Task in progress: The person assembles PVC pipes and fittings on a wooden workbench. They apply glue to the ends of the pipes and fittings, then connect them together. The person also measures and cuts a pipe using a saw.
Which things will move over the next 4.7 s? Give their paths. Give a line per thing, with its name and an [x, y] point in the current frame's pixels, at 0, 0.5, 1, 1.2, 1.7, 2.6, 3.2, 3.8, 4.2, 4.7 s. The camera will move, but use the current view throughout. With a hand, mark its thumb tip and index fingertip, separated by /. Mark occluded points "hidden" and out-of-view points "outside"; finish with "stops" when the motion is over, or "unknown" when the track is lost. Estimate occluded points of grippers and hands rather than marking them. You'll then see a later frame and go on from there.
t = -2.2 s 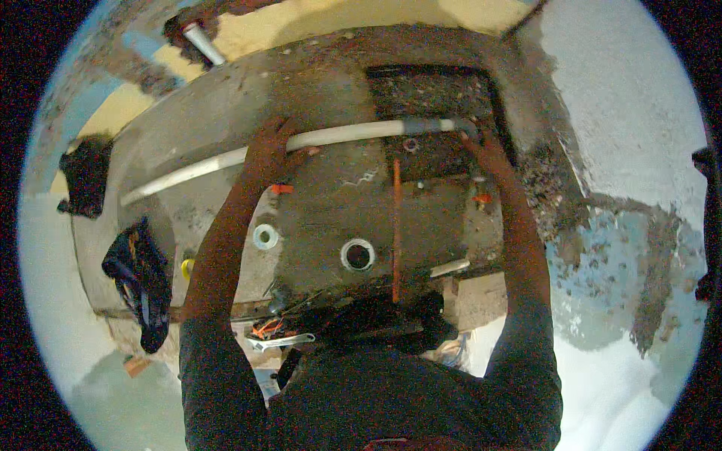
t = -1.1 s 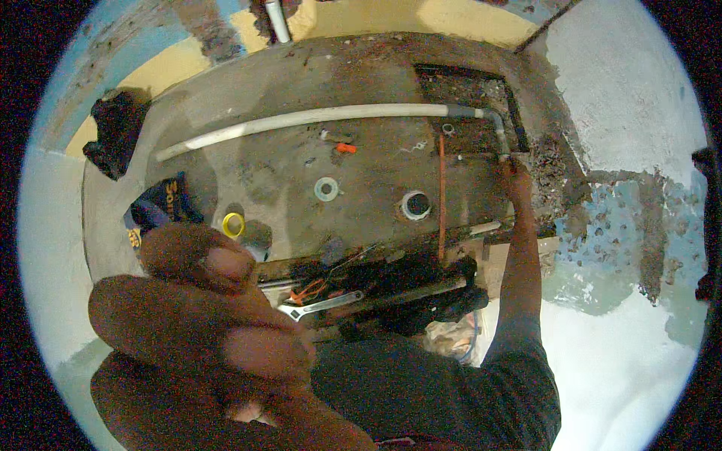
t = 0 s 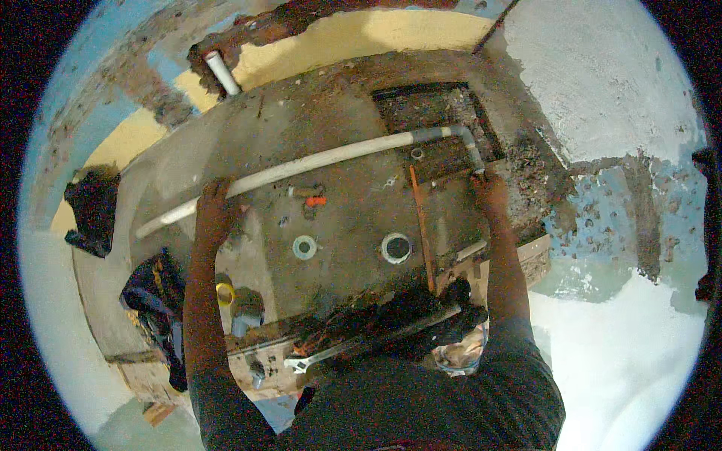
long white PVC pipe with grey elbow and orange tap: [322, 159] [321, 108] [312, 72] [305, 77] [274, 84] [287, 81] stops
left hand: [242, 208]/[230, 179] [215, 162]/[211, 149] [204, 126]/[203, 112] [206, 129]/[205, 114] [206, 124]/[205, 110] [190, 172]/[184, 168] [168, 261]/[164, 261] [231, 274]/[222, 257] [210, 310]/[204, 302] [225, 220]/[216, 213]
right hand: [472, 182]/[481, 179] [464, 140]/[473, 141] [424, 94]/[435, 88] [418, 92]/[431, 89] [415, 88]/[430, 88] [456, 164]/[476, 148] [486, 268]/[496, 256] [485, 273]/[487, 263] [476, 255]/[477, 244] [505, 209]/[505, 202]

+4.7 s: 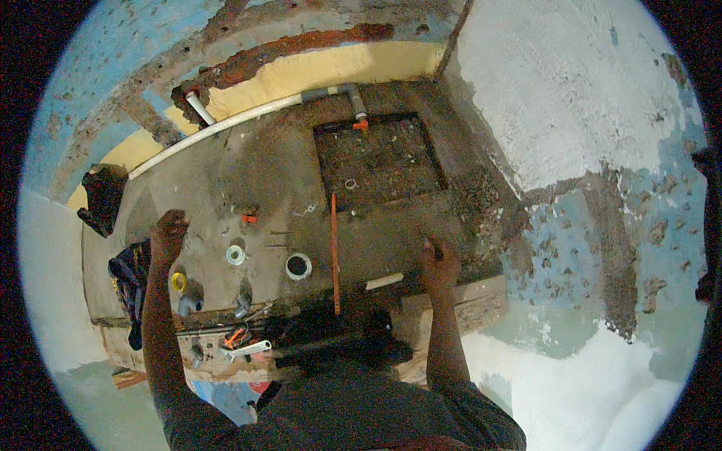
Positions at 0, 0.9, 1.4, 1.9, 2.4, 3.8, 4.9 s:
long white PVC pipe with grey elbow and orange tap: [246, 115] [258, 112] [253, 115] [260, 113] [261, 113] [261, 117] [256, 108]
left hand: [184, 223]/[180, 217] [222, 141]/[207, 134] [225, 140]/[218, 134] [224, 138]/[222, 130] [226, 140]/[222, 130] [231, 138]/[224, 132] [218, 295]/[216, 290]
right hand: [426, 242]/[434, 235] [359, 105]/[374, 98] [354, 107]/[371, 98] [349, 104]/[370, 93] [350, 103]/[368, 85] [369, 93]/[382, 92] [498, 317]/[497, 316]

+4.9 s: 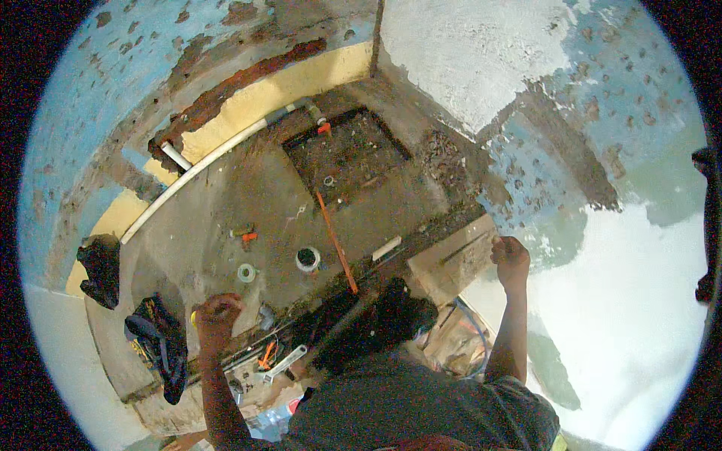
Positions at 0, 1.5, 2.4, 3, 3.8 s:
grey PVC tee fitting: [265, 317] [265, 317] [265, 317] [265, 317] [248, 289]
left hand: [242, 310]/[239, 305] [271, 417]/[269, 416] [268, 403]/[267, 400] [254, 394]/[250, 396] [199, 321]/[190, 309]
right hand: [496, 241]/[495, 242] [410, 361]/[415, 356] [403, 309]/[405, 296] [243, 334]/[244, 318] [218, 309]/[207, 291]

